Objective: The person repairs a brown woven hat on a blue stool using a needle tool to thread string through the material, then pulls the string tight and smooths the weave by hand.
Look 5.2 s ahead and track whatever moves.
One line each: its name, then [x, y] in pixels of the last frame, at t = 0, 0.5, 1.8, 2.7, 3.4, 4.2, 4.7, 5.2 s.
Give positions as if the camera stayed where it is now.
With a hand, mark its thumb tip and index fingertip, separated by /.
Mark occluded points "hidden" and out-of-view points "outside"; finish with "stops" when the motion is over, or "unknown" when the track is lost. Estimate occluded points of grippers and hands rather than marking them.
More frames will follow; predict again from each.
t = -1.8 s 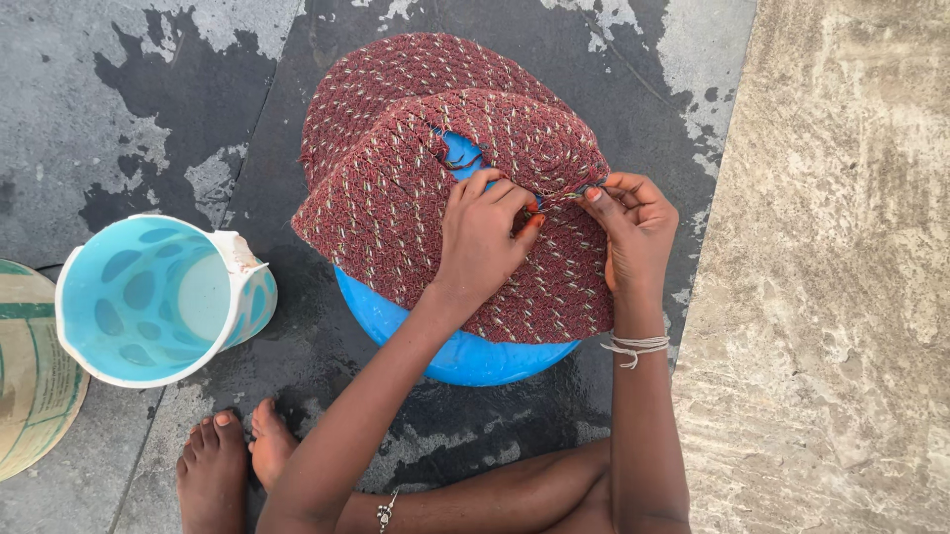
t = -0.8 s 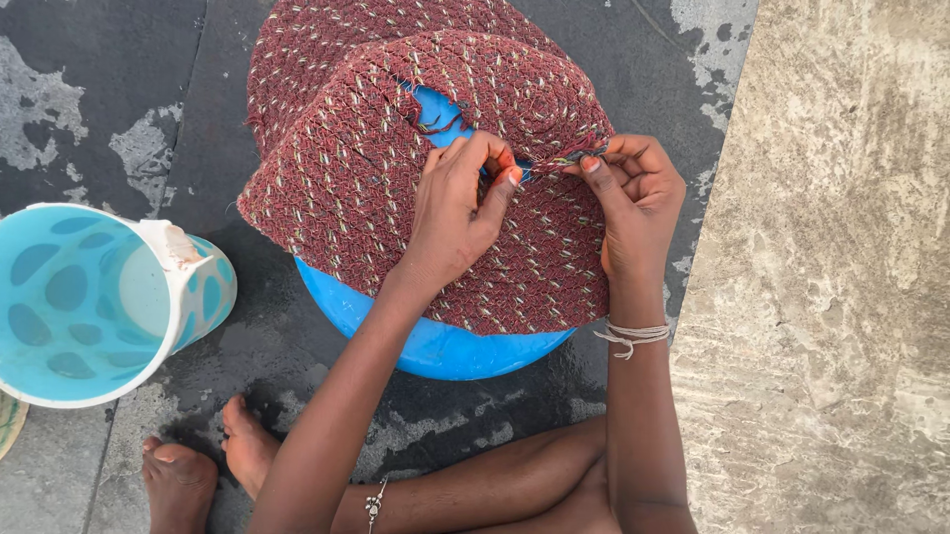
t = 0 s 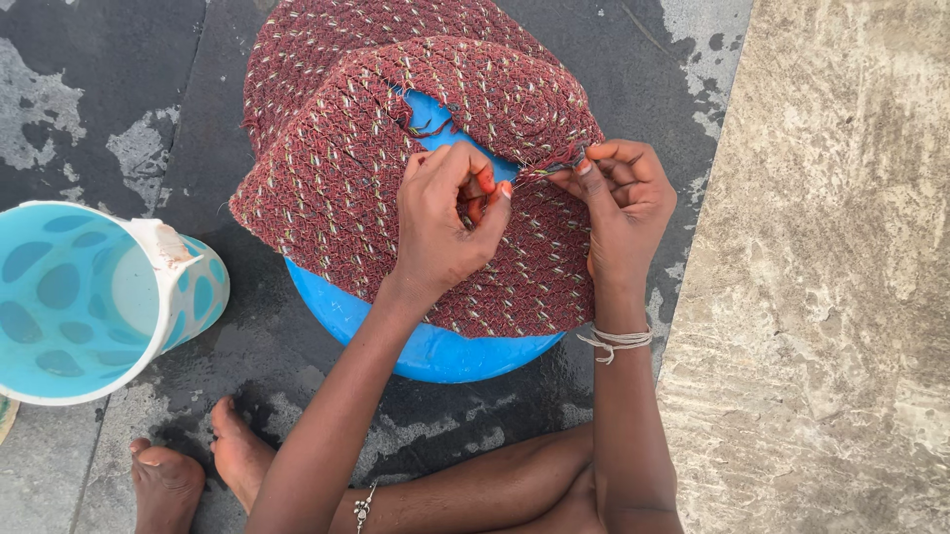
needle with thin string: [549, 172] [559, 168] [550, 169] [494, 181] [517, 170] [634, 161] [639, 158] [634, 150]
left hand: [505, 188]/[483, 193] [487, 174]/[461, 167] [489, 182]/[479, 174] [493, 186]/[486, 185] [490, 173]/[475, 174] [508, 201]/[510, 166] [507, 205]/[504, 184] [508, 213]/[500, 188]
right hand: [582, 161]/[594, 151] [587, 157]/[599, 150] [589, 156]/[604, 148] [506, 204]/[504, 177] [526, 197]/[528, 189] [652, 154]/[640, 156] [658, 156]/[647, 156] [655, 144]/[647, 143]

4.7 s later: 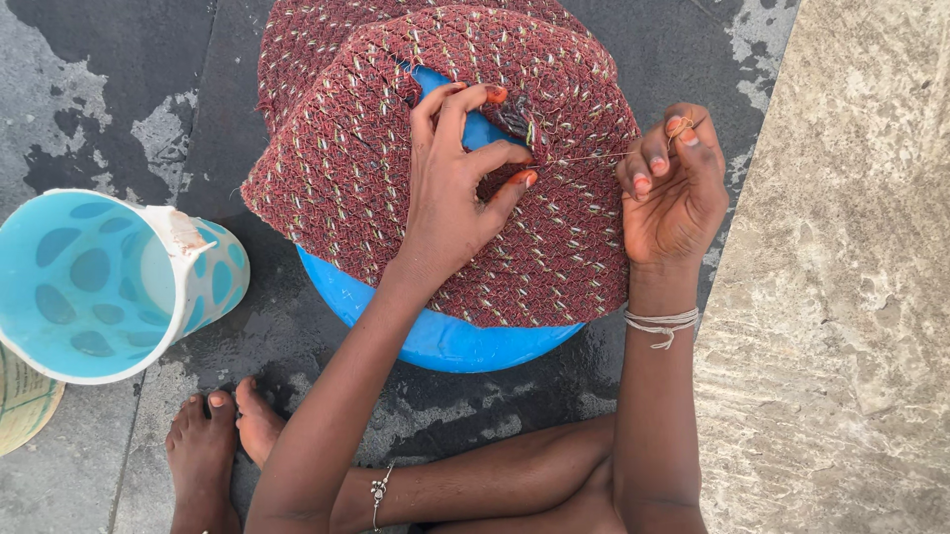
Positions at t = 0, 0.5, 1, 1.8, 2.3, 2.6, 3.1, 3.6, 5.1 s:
needle with thin string: [671, 133] [665, 124] [665, 125] [665, 126] [660, 143] [665, 138] [629, 138] [559, 170] [547, 161]
left hand: [526, 184]/[522, 162] [527, 193]/[518, 166] [526, 198]/[517, 168] [536, 190]/[518, 163] [528, 183]/[515, 158] [532, 180]/[521, 164] [529, 176]/[509, 160] [531, 180]/[524, 157] [529, 161]/[524, 137]
right hand: [692, 131]/[680, 130] [689, 117]/[680, 116] [684, 121]/[677, 118] [680, 123]/[675, 121] [678, 138]/[673, 138] [681, 137]/[675, 136] [645, 135]/[635, 130] [572, 174]/[566, 167] [554, 163]/[546, 156]

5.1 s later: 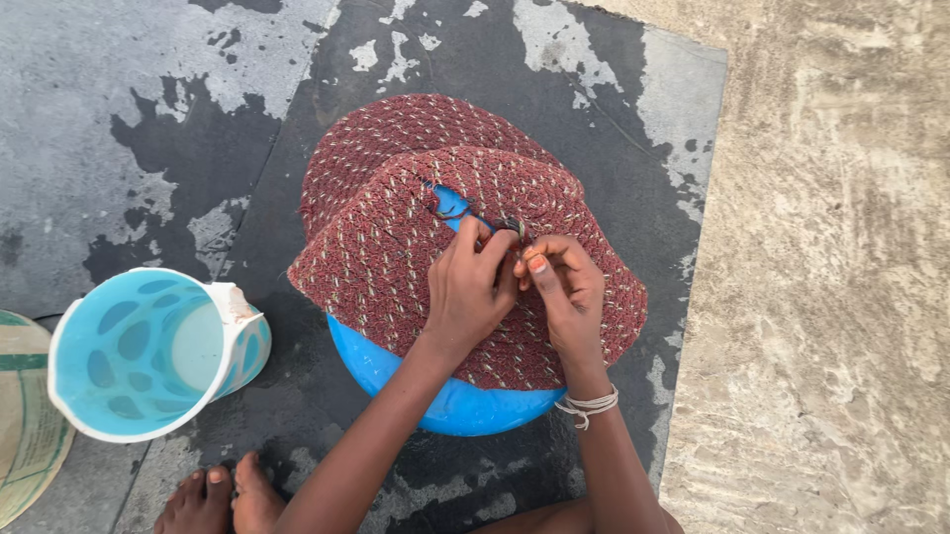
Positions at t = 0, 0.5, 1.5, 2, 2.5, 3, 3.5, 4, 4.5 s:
needle with thin string: [530, 257] [555, 243] [547, 258] [591, 243] [612, 235] [605, 230] [549, 244] [587, 243] [587, 241]
left hand: [516, 257]/[512, 240] [511, 260]/[505, 253] [496, 277]/[518, 266] [514, 282]/[518, 266] [520, 285]/[515, 266] [526, 263]/[522, 250] [525, 253]/[510, 245] [531, 246]/[518, 242] [519, 231]/[508, 225]
right hand: [535, 258]/[529, 254] [570, 245]/[560, 244] [557, 255]/[549, 255] [603, 242]/[593, 239] [622, 237]/[618, 233] [616, 225]/[609, 222] [559, 247]/[548, 244] [597, 243]/[584, 236] [596, 247]/[583, 243]

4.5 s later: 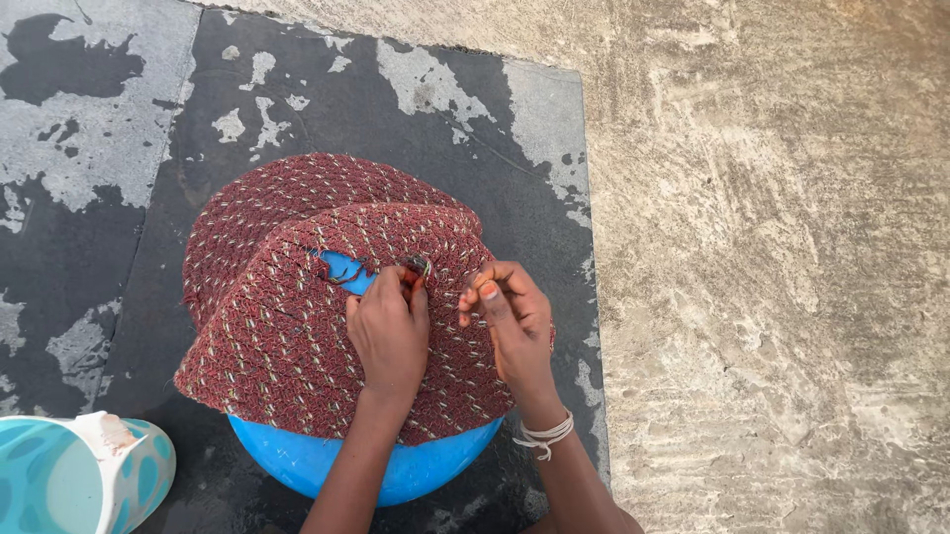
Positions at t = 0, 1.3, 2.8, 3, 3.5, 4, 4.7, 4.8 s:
reddish-brown woven hat: [349, 297] [307, 323] [323, 319] [328, 318] [325, 321] [316, 323] stops
needle with thin string: [479, 282] [480, 298] [430, 324] [394, 344] [428, 324] [457, 300] [458, 287] [453, 287]
left hand: [417, 283]/[405, 280] [382, 294]/[401, 314] [423, 322]/[404, 311] [413, 324]/[399, 308] [414, 306]/[398, 315] [419, 308]/[406, 304] [428, 319]/[408, 312] [426, 316]/[411, 309]
right hand: [489, 285]/[476, 284] [490, 293]/[483, 294] [440, 328]/[431, 322] [403, 349]/[394, 343] [439, 325]/[431, 321] [469, 301]/[461, 296] [466, 287]/[461, 283] [461, 289]/[455, 283]

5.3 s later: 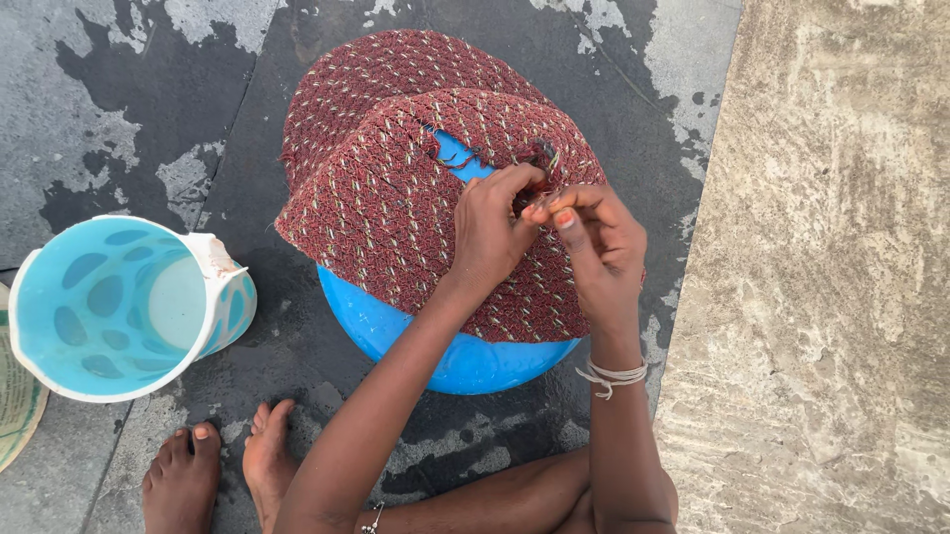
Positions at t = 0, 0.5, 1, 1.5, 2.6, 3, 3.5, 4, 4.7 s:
needle with thin string: [555, 211] [526, 214] [591, 189] [589, 193] [553, 203] [570, 202] [570, 202] [555, 205] [552, 218]
left hand: [539, 205]/[537, 183] [545, 193]/[533, 179] [532, 186]/[520, 185] [539, 195]/[524, 198] [525, 199]/[521, 203] [527, 214]/[534, 204] [538, 219]/[532, 213] [524, 221]/[530, 210] [535, 221]/[543, 208]
right hand: [562, 212]/[556, 206] [531, 219]/[525, 212] [601, 188]/[592, 186] [596, 192]/[589, 191] [565, 205]/[556, 199] [590, 197]/[579, 194] [591, 194]/[583, 190] [572, 199]/[565, 201] [570, 223]/[569, 218]

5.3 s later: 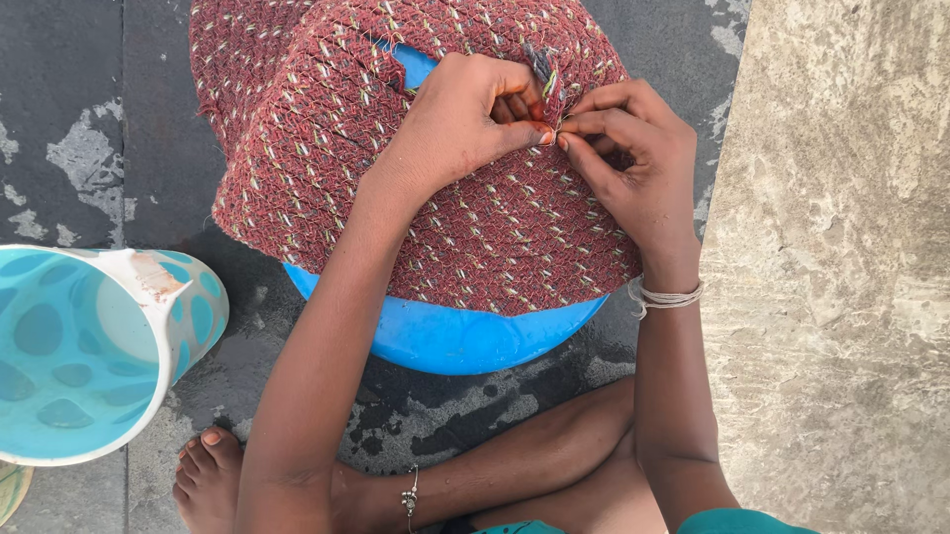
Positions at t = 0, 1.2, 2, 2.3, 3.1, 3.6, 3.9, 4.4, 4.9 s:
reddish-brown woven hat: [413, 126] [417, 141] [414, 140] [417, 127] [479, 234] [468, 294] [452, 275] outside outside
white and turquoise spotted plastic jug: [89, 347] [89, 347] [89, 347] [89, 347] [89, 347] [89, 347] [89, 347] [89, 347] [237, 215]
left hand: [537, 133]/[533, 115] [542, 142]/[530, 123] [540, 144]/[526, 128] [539, 144]/[523, 121] [464, 247]/[457, 253] [450, 242]/[373, 178] [451, 228]/[369, 159] outside [18, 284]/outside
right hand: [565, 137]/[569, 125] [563, 149]/[563, 143] [556, 148]/[554, 138] [554, 158]/[544, 128] [548, 155]/[567, 159] [529, 133]/[585, 44] [524, 120]/[585, 20] [147, 283]/[169, 263] [230, 201]/[222, 177]

